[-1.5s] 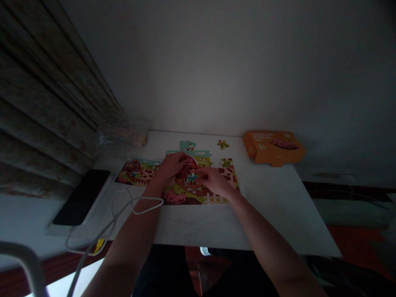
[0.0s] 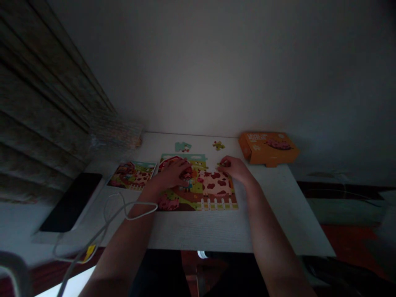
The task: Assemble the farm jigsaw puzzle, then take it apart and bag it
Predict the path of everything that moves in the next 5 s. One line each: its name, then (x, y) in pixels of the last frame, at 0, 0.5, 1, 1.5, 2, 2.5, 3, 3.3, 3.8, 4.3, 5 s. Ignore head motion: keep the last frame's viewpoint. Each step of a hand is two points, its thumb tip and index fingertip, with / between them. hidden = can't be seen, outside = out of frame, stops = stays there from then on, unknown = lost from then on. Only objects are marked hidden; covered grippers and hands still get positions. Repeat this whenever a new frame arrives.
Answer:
teal sky jigsaw piece: (179, 147) (181, 146) (182, 145) (207, 163) (214, 162) (221, 155) (216, 157) (211, 160) stops
left hand: (186, 185)/(192, 167) (184, 152)/(183, 142) (186, 150)/(183, 140) (207, 170)/(206, 163) (208, 169)/(211, 156) (207, 177)/(204, 164) (203, 172)/(204, 166) (202, 172)/(204, 166) (202, 170)/(204, 165) (197, 164)/(197, 156) (184, 150)/(184, 144)
right hand: (218, 167)/(221, 166) (218, 167)/(220, 166) (226, 154)/(226, 157) (216, 157)/(212, 158) (219, 162)/(216, 153) (223, 154)/(226, 152) (218, 158)/(220, 154) (215, 160)/(214, 155) (214, 160)/(212, 156) (220, 156)/(217, 154) (227, 155)/(226, 154)

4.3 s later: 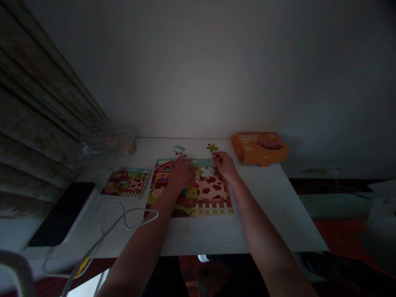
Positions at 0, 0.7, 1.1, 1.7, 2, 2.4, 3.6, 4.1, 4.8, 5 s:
teal jigsaw piece with white cloud: (179, 150) (180, 151) (180, 151) (188, 149) (206, 158) (219, 153) (216, 162) (216, 162) hidden hidden
yellow-green jigsaw piece: (212, 148) (212, 148) (212, 148) (212, 148) (212, 148) (212, 148) (212, 148) (212, 148) (215, 148) (221, 148)
left hand: (191, 167)/(191, 159) (179, 154)/(178, 148) (178, 154)/(176, 150) (188, 155)/(182, 150) (203, 163)/(196, 159) (201, 167)/(201, 159) (203, 172)/(207, 169) (206, 166)/(209, 161) (215, 149)/(214, 143) (219, 147)/(220, 147)
right hand: (214, 157)/(212, 156) (222, 156)/(220, 155) (221, 156)/(220, 155) (213, 157)/(212, 155) (209, 161)/(210, 156) (221, 154)/(221, 152) (218, 163)/(216, 160) (218, 163)/(216, 160) (225, 154)/(224, 152) (225, 151)/(226, 147)

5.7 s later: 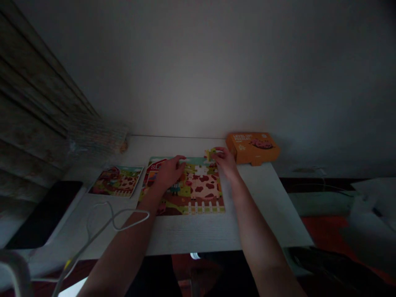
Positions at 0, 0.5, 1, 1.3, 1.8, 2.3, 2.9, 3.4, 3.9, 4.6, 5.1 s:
farm jigsaw puzzle: (183, 186) (183, 186) (183, 186) (183, 186) (183, 186) (183, 186) (183, 186) (183, 186) (191, 192) (245, 194) (245, 193)
yellow-green jigsaw piece: (210, 154) (197, 166) (196, 170) (198, 170) hidden hidden hidden hidden hidden hidden hidden
left hand: (184, 164)/(186, 160) (185, 166)/(187, 164) (184, 167)/(188, 165) (192, 172)/(195, 168) (206, 183)/(207, 172) (209, 182)/(209, 171) (162, 208)/(165, 190) (164, 209)/(166, 192) (159, 209)/(162, 194) (160, 208)/(162, 196) (161, 208)/(163, 199)
right hand: (210, 154)/(214, 151) (201, 168)/(198, 165) (200, 170)/(196, 168) (200, 172)/(196, 170) (212, 158)/(210, 157) (206, 158)/(208, 157) (210, 154)/(211, 156) (198, 177)/(199, 168) (196, 193)/(200, 180) (254, 199)/(253, 185) (264, 191)/(270, 183)

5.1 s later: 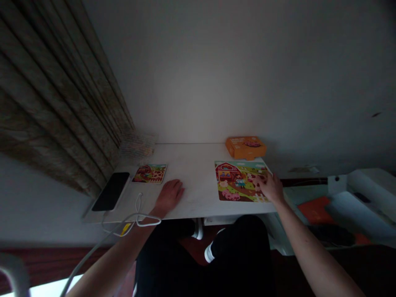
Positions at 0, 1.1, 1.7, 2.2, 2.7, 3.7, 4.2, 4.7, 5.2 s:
farm jigsaw puzzle: (243, 181) (202, 186) (198, 186) (198, 187) (199, 191) stops
left hand: (182, 189)/(182, 184) (186, 178)/(183, 171) (187, 169)/(182, 166) (188, 162)/(183, 169) (187, 152)/(184, 155) (196, 169)/(197, 165) (191, 155)/(191, 152) (194, 182)/(191, 175) (198, 175)/(192, 172)
right hand: (257, 177)/(261, 172) (211, 180)/(222, 173) (205, 169)/(208, 163) (202, 162)/(208, 168) (200, 150)/(204, 155) (192, 161)/(196, 167) (202, 148)/(203, 154) (204, 178)/(208, 172) (202, 171)/(209, 172)

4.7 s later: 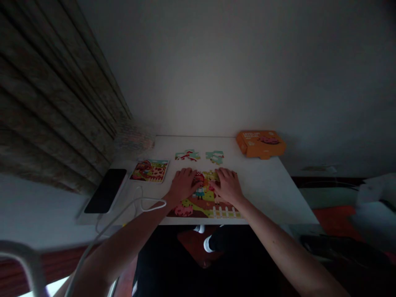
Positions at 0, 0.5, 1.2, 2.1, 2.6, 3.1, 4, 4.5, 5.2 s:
farm jigsaw puzzle: (204, 194) (204, 194) (204, 194) (204, 194) (205, 199) (206, 206) stops
left hand: (199, 183)/(197, 174) (204, 175)/(198, 171) (200, 178)/(199, 172) (216, 198)/(216, 194) (196, 188)/(191, 180) (199, 181)/(191, 181) (203, 185)/(204, 175) (203, 192)/(205, 187) (198, 162)/(198, 154)
right hand: (211, 179)/(215, 171) (209, 170)/(216, 171) (212, 167)/(215, 172) (207, 152)/(211, 159) (213, 184)/(216, 176) (210, 184)/(218, 182) (206, 192)/(214, 183) (211, 189)/(214, 190) (208, 160)/(210, 155)

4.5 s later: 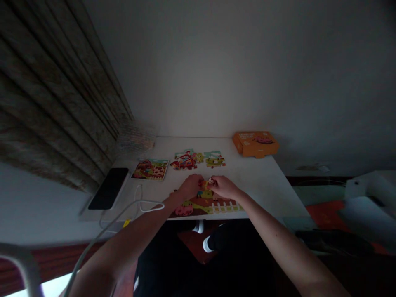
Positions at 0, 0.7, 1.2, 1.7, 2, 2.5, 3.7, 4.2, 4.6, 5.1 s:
farm jigsaw puzzle: (205, 200) (205, 200) (205, 201) (205, 198) (206, 195) stops
left hand: (202, 189)/(203, 184) (196, 161)/(196, 154) (194, 199)/(190, 189) (194, 190)/(188, 187) (195, 183)/(188, 186) (194, 170)/(188, 177) (195, 192)/(187, 189) (189, 176)/(186, 179) (198, 175)/(195, 169) (200, 198)/(200, 182)
right hand: (209, 186)/(211, 187) (206, 159)/(208, 154) (213, 171)/(213, 165) (212, 192)/(218, 186) (213, 184)/(219, 184) (216, 171)/(219, 176) (216, 195)/(223, 193) (219, 180)/(226, 190) (221, 159)/(223, 160) (211, 198)/(207, 182)

